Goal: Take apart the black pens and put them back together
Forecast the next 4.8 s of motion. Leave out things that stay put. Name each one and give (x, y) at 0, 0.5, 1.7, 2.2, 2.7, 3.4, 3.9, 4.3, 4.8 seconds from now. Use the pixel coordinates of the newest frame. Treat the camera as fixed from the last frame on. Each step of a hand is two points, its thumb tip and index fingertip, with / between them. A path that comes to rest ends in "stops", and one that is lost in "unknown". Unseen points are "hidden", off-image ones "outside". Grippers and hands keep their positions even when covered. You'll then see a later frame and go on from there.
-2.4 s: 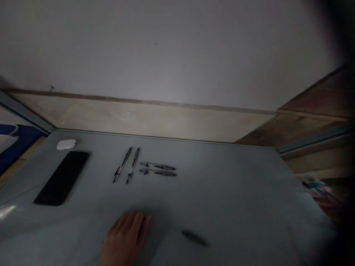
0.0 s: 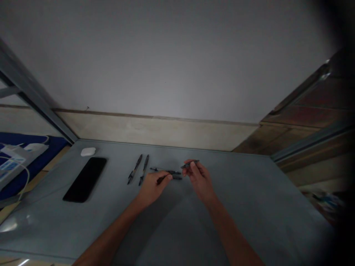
black pen (barrel with refill): (163, 179) (162, 179) (165, 179) (169, 183) (168, 186) (166, 185) (168, 177) (164, 177) (163, 177)
black pen grip section: (190, 164) (189, 165) (179, 178) (181, 180) (180, 177) (180, 180) hidden hidden hidden
left hand: (172, 176)/(174, 179) (171, 176)/(174, 180) (169, 182)/(170, 179) (173, 183)/(175, 183) (174, 185)/(176, 181) (171, 183)/(172, 180) (167, 178)/(171, 175) (166, 176)/(168, 174) (164, 177)/(167, 173)
right hand: (192, 162)/(186, 163) (190, 164)/(185, 164) (171, 182)/(171, 180) (173, 178)/(179, 187) (174, 174)/(179, 186) (173, 175)/(179, 187) (177, 172)/(177, 180) (188, 167)/(183, 175) (187, 164)/(184, 173)

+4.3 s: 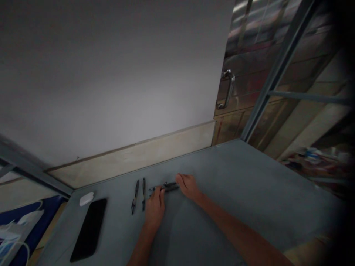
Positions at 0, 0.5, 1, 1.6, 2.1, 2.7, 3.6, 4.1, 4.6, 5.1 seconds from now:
black pen (barrel with refill): (161, 194) (160, 194) (162, 193) (162, 194) (163, 196) (165, 197) (152, 192) (153, 185) (176, 182) (180, 184)
black pen grip section: hidden hidden hidden hidden hidden (174, 189) (153, 182) (143, 184) (158, 191) (176, 200)
left hand: (162, 192)/(164, 189) (161, 193)/(163, 189) (164, 192)/(165, 190) (164, 193)/(165, 191) (166, 196)/(167, 192) (168, 197)/(167, 193) (152, 186)/(157, 195) (145, 184)/(152, 182) (174, 196)/(176, 205) (173, 199)/(170, 208)
right hand: (176, 175)/(176, 184) (176, 173)/(177, 182) (173, 179)/(175, 185) (172, 180)/(172, 185) (167, 189)/(168, 192) (166, 188)/(173, 195) (164, 188)/(168, 201) (165, 185)/(165, 194) (180, 167)/(174, 178) (184, 167)/(186, 183)

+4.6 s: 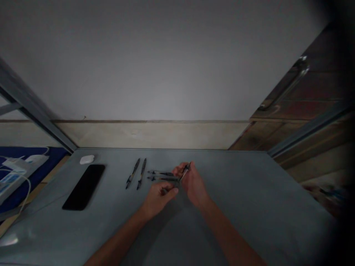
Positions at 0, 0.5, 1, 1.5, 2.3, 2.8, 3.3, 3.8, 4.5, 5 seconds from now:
black pen (barrel with refill): (183, 174) (187, 178) (180, 182) (185, 176) (189, 176) (188, 175) (186, 176) stops
black pen grip section: (161, 177) (177, 192) (168, 193) (171, 189) (176, 182) (175, 182) (173, 183) stops
left hand: (176, 188)/(175, 196) (174, 189)/(168, 196) (176, 190)/(172, 197) (171, 182)/(178, 199) (161, 172)/(169, 186) stops
right hand: (192, 160)/(181, 169) (197, 162)/(194, 179) (195, 163)/(190, 176) (198, 163)/(194, 178) (203, 164)/(200, 175) (202, 164)/(198, 176) (199, 164)/(196, 176) stops

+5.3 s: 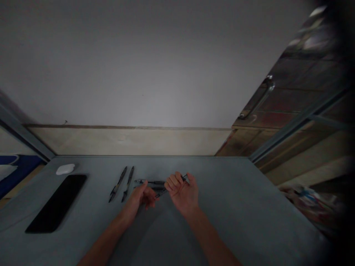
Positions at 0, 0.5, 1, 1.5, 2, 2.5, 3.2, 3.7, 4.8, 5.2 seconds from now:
black pen (barrel with refill): (173, 185) (174, 185) (173, 185) (162, 177) (141, 177) (120, 173) (126, 179) (124, 182) stops
black pen grip section: (161, 194) (161, 194) (162, 193) (153, 180) (134, 169) (123, 165) (129, 171) stops
left hand: (148, 179)/(156, 198) (149, 180)/(156, 199) (160, 193)/(159, 202) (148, 181)/(148, 188) (143, 177)/(144, 178) (124, 174)/(123, 177) (126, 175)/(124, 178) (121, 175)/(123, 173) (150, 189)/(151, 186) (149, 189)/(150, 189)
right hand: (186, 171)/(184, 184) (186, 171)/(183, 183) (185, 170)/(181, 182) (178, 169)/(170, 171) (151, 192)/(149, 191) (160, 181)/(159, 186) (161, 181)/(160, 186) (161, 180)/(161, 184) (154, 190)/(152, 186) (155, 192)/(152, 187)

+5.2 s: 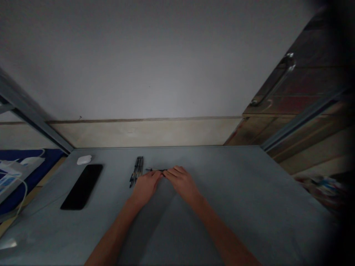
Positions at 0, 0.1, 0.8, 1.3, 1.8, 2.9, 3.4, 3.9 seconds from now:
black pen grip section: (168, 174) (170, 178) (172, 171) (171, 173) (173, 173) (172, 175) (174, 174) (179, 167)
right hand: (165, 179)/(162, 174) (165, 177)/(165, 173) (168, 171)/(167, 172) (168, 171)/(166, 174) (168, 171)/(167, 174) (167, 173)/(164, 175) (167, 172)/(164, 170) (173, 166)/(171, 164)

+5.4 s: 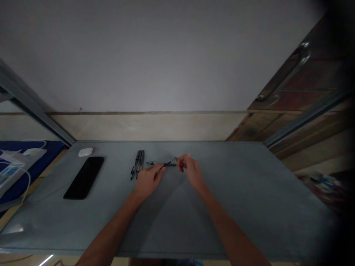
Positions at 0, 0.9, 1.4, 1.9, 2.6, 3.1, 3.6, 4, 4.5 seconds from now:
black pen (barrel with refill): (161, 168) (153, 169) (150, 165) (150, 167) (149, 165) (149, 166) (151, 166) (149, 166) (151, 168)
left hand: (164, 169)/(164, 167) (159, 164)/(157, 173) (153, 159)/(150, 171) (155, 161)/(153, 173) (153, 159)/(150, 171) (153, 158)/(149, 170) (156, 161)/(152, 173) (154, 159)/(151, 172) (158, 161)/(154, 175)
right hand: (187, 153)/(178, 165) (176, 156)/(179, 168) (173, 160)/(173, 166) (175, 158)/(176, 173) (172, 160)/(173, 169) (171, 162)/(170, 166) (174, 159)/(173, 168) (173, 160)/(171, 161) (175, 158)/(173, 158)

